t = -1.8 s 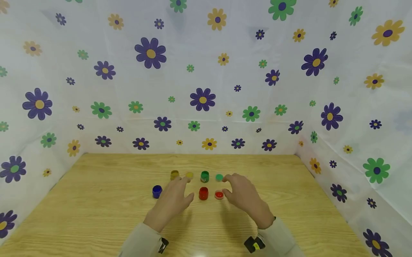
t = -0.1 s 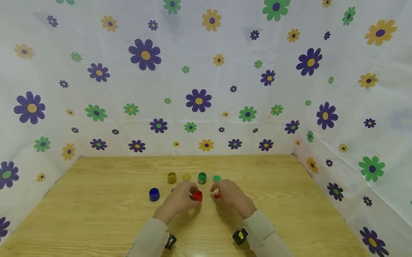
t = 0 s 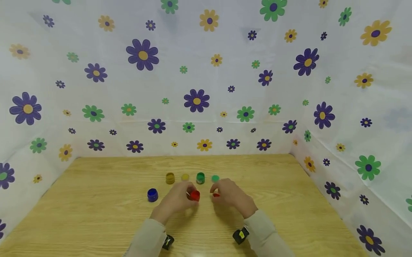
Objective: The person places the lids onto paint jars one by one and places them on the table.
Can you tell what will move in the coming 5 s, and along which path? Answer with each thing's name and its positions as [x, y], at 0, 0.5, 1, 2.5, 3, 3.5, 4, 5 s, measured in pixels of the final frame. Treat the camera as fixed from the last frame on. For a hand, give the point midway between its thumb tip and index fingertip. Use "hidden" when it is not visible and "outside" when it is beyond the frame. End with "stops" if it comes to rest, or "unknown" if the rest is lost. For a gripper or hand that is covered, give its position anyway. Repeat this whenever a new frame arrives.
red jar lid: [216, 195] [220, 185] [219, 184] [222, 179] [217, 185] [215, 187] [208, 189] [205, 194]
left hand: [193, 194] [195, 191] [196, 190] [197, 189] [197, 190] [199, 192] [201, 193] [200, 197]
right hand: [206, 191] [208, 184] [211, 186] [209, 178] [205, 183] [204, 186] [198, 189] [196, 188]

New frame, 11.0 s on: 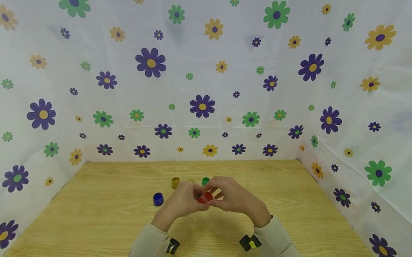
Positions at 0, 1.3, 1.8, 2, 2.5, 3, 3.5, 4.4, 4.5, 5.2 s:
red paint jar: [203, 199] [204, 199] [204, 199] [206, 199] [204, 201] [204, 211] [205, 214] stops
red jar lid: [207, 196] [208, 196] [208, 196] [209, 196] [205, 199] [205, 209] stops
left hand: [203, 198] [203, 199] [204, 199] [206, 200] [200, 201] [201, 210] [200, 213] [156, 191] [156, 193] [159, 194]
right hand: [199, 194] [199, 195] [200, 194] [202, 195] [205, 189] [208, 189] [207, 190] [197, 196] [194, 195] [173, 189]

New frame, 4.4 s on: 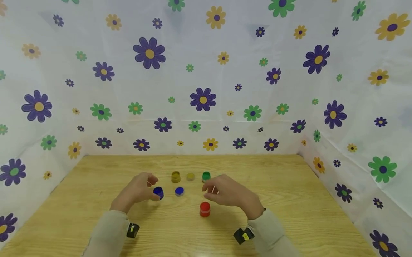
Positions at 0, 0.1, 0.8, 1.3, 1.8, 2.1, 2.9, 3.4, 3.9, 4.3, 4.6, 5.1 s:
blue paint jar: [158, 193] [158, 193] [159, 189] [160, 185] [172, 185] [185, 189] [191, 194] [193, 195] stops
blue jar lid: [180, 191] [180, 191] [180, 191] [177, 192] [190, 187] [206, 187] [209, 188] [204, 189] [200, 192] stops
left hand: [156, 186] [156, 188] [159, 188] [160, 184] [172, 184] [183, 189] [189, 192] [191, 194] stops
right hand: [197, 191] [194, 190] [173, 184] [172, 190] [182, 185] [194, 184] [199, 185] [195, 187] [191, 189] stops

